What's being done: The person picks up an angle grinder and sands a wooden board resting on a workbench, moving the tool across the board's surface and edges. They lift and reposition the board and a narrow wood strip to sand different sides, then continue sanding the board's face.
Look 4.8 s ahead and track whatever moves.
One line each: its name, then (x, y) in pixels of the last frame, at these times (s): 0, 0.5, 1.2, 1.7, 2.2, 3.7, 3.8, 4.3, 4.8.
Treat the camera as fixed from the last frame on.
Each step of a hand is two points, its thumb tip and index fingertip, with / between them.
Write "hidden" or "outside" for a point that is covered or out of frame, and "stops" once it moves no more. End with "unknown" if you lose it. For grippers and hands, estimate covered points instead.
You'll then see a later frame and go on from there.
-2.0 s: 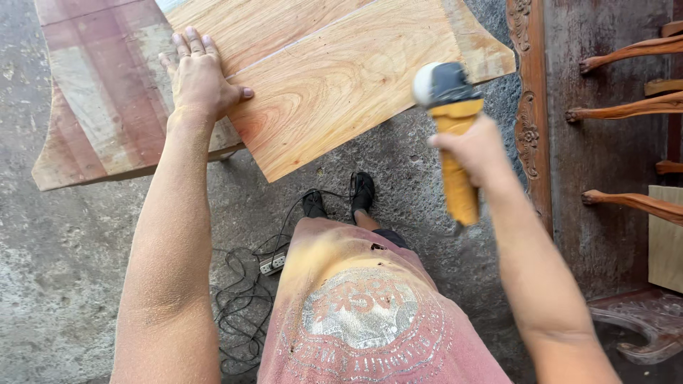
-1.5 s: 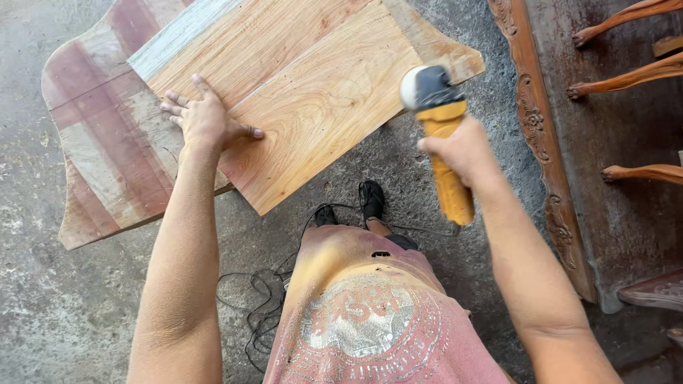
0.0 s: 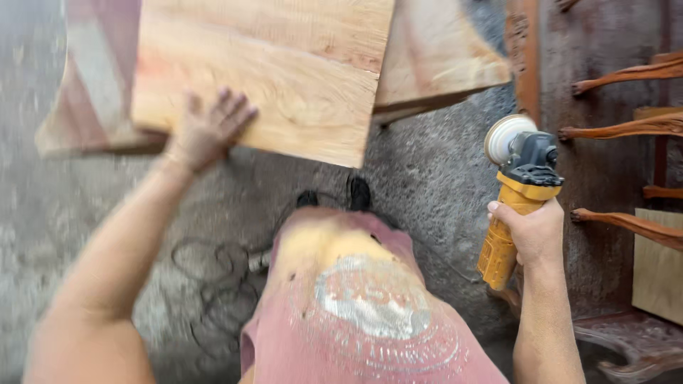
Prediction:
yellow and black angle grinder: (520, 197) (385, 195) (430, 79) (424, 31) (193, 100) (408, 121) (380, 132) (286, 178) (356, 160)
light wooden board with pale gray edge: (265, 53) (305, 81) (301, 76) (238, 59) (222, 50) (317, 46) stops
left hand: (239, 138)/(258, 106) (267, 99)/(236, 99) (268, 103)/(229, 92) (232, 100)/(175, 93) (231, 131)/(236, 127) (413, 194)/(373, 146) (423, 197)/(362, 144) (347, 214)/(282, 191) (384, 216)/(339, 167)
right hand: (493, 204)/(505, 189) (384, 221)/(387, 187) (420, 100)/(420, 75) (413, 48)/(413, 27) (188, 130)/(189, 100) (385, 131)/(393, 108) (359, 143)/(366, 125) (268, 195)/(282, 166) (332, 169)/(346, 147)

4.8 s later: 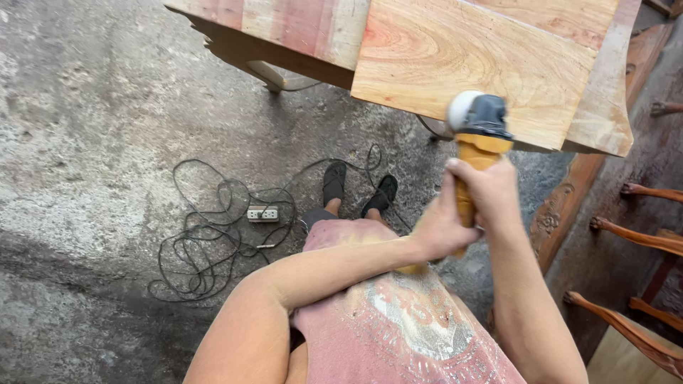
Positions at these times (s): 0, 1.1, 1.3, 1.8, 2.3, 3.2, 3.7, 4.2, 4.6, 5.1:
yellow and black angle grinder: (476, 165) (385, 126) (425, 131) (428, 133) (508, 138) (560, 169) (545, 184) (540, 165) (526, 142) (443, 114)
left hand: (480, 231)/(446, 164) (422, 188)/(368, 134) (451, 194)/(409, 141) (442, 197)/(407, 140) (525, 202)/(481, 127) (537, 224)/(526, 151) (528, 239)/(514, 167) (526, 225)/(505, 152) (528, 206)/(496, 138) (475, 176)/(443, 124)
right hand: (452, 164)/(468, 149) (365, 133)/(386, 115) (403, 138)/(420, 118) (404, 135)/(422, 117) (485, 133)/(496, 120) (549, 153)/(549, 153) (533, 169)/(540, 168) (525, 152)/(532, 150) (509, 137)/(509, 140) (424, 116)/(440, 103)

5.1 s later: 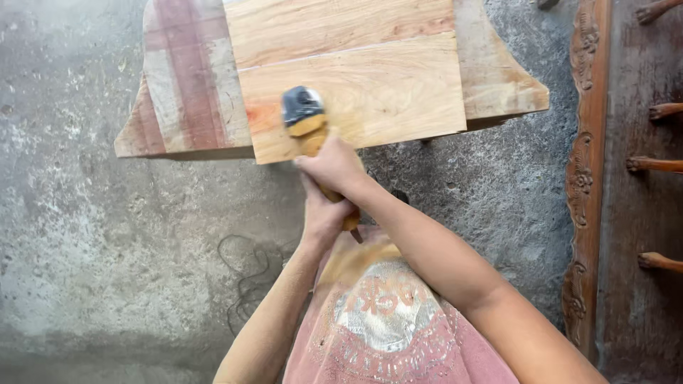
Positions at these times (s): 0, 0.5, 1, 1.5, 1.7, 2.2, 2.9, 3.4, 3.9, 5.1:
yellow and black angle grinder: (317, 153) (446, 136) (264, 150) (382, 134) (315, 140) (385, 116) (348, 112) (387, 104) (305, 99) (273, 97)
left hand: (360, 195)/(324, 159) (470, 190)/(418, 129) (305, 177)/(263, 151) (375, 186)/(366, 148) (262, 154)/(246, 158) (278, 152)/(278, 149) (282, 149)/(282, 150) stops
right hand: (301, 160)/(321, 141) (422, 132)/(431, 129) (253, 159)/(271, 135) (360, 140)/(370, 130) (294, 146)/(305, 126) (363, 120)/(375, 107) (329, 121)/(344, 105) (367, 105)/(384, 92) (286, 113)/(303, 92) (257, 107)/(268, 85)

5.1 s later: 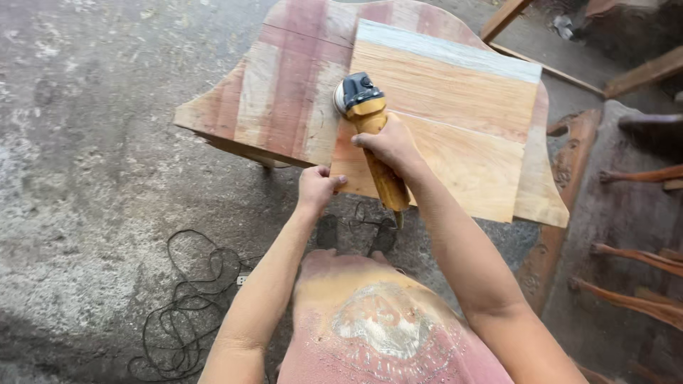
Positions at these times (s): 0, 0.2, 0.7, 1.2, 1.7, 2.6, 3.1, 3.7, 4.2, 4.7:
yellow and black angle grinder: (375, 137) (437, 147) (510, 174) (383, 108) (407, 121) (385, 104) (510, 135) (407, 105) (486, 115) (427, 87)
left hand: (347, 177)/(342, 178) (345, 178)/(340, 178) (343, 143)/(332, 137) (350, 127)/(340, 127) (350, 130)/(341, 131) (350, 124)/(342, 116) (351, 127)/(342, 117) stops
right hand: (359, 139)/(371, 123) (419, 148)/(431, 138) (492, 166)/(502, 165) (365, 108)/(377, 96) (390, 125)/(403, 113) (369, 106)/(385, 97) (495, 125)/(503, 126) (390, 107)/(404, 97) (471, 109)/(481, 107) (410, 84)/(418, 79)

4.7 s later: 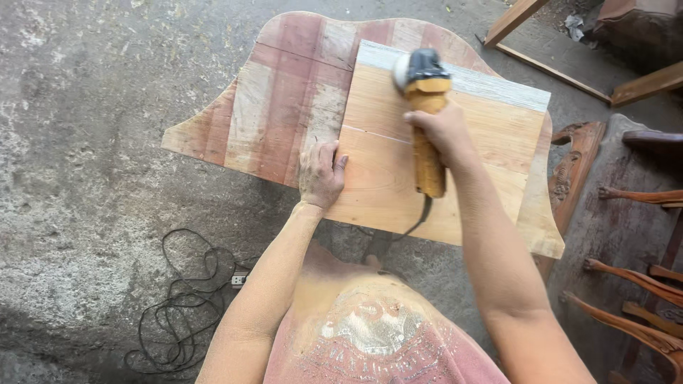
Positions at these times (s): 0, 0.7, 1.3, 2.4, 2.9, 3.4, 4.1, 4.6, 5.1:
yellow and black angle grinder: (427, 117) (394, 103) (443, 102) (455, 125) (491, 130) (487, 129) (501, 157) (477, 168) (483, 153)
left hand: (347, 158)/(339, 143) (348, 156)/(338, 142) (346, 156)/(337, 142) (464, 190)/(430, 136) (502, 180)/(483, 113) (500, 185)/(480, 122) (495, 207)/(483, 144) (486, 221)/(465, 164) (493, 210)/(464, 150)
right hand: (409, 114)/(418, 108) (375, 102)/(385, 96) (424, 102)/(435, 97) (434, 121)/(456, 121) (479, 109)/(498, 118) (471, 113)/(494, 121) (490, 146)/(494, 152) (463, 155)/(489, 155) (463, 144)/(472, 145)

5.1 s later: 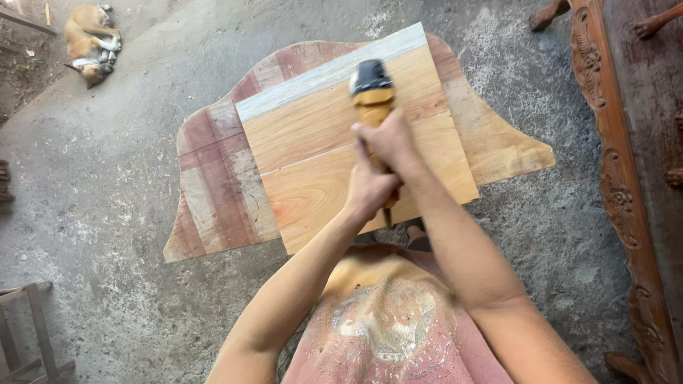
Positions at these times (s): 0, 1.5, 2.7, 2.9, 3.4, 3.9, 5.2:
yellow and black angle grinder: (376, 125) (324, 130) (309, 118) (363, 93) (287, 113) (392, 98) (288, 149)
left hand: (405, 173)/(358, 134) (360, 165)/(300, 141) (349, 148)/(297, 137) (391, 138)/(341, 111) (323, 137)/(286, 130) (416, 145)/(366, 111) (329, 176)/(295, 166)
right hand: (357, 128)/(373, 120) (310, 138)/(321, 133) (299, 131)/(306, 119) (350, 100)/(360, 99) (275, 123)/(287, 111) (377, 105)/(389, 102) (281, 164)/(290, 143)

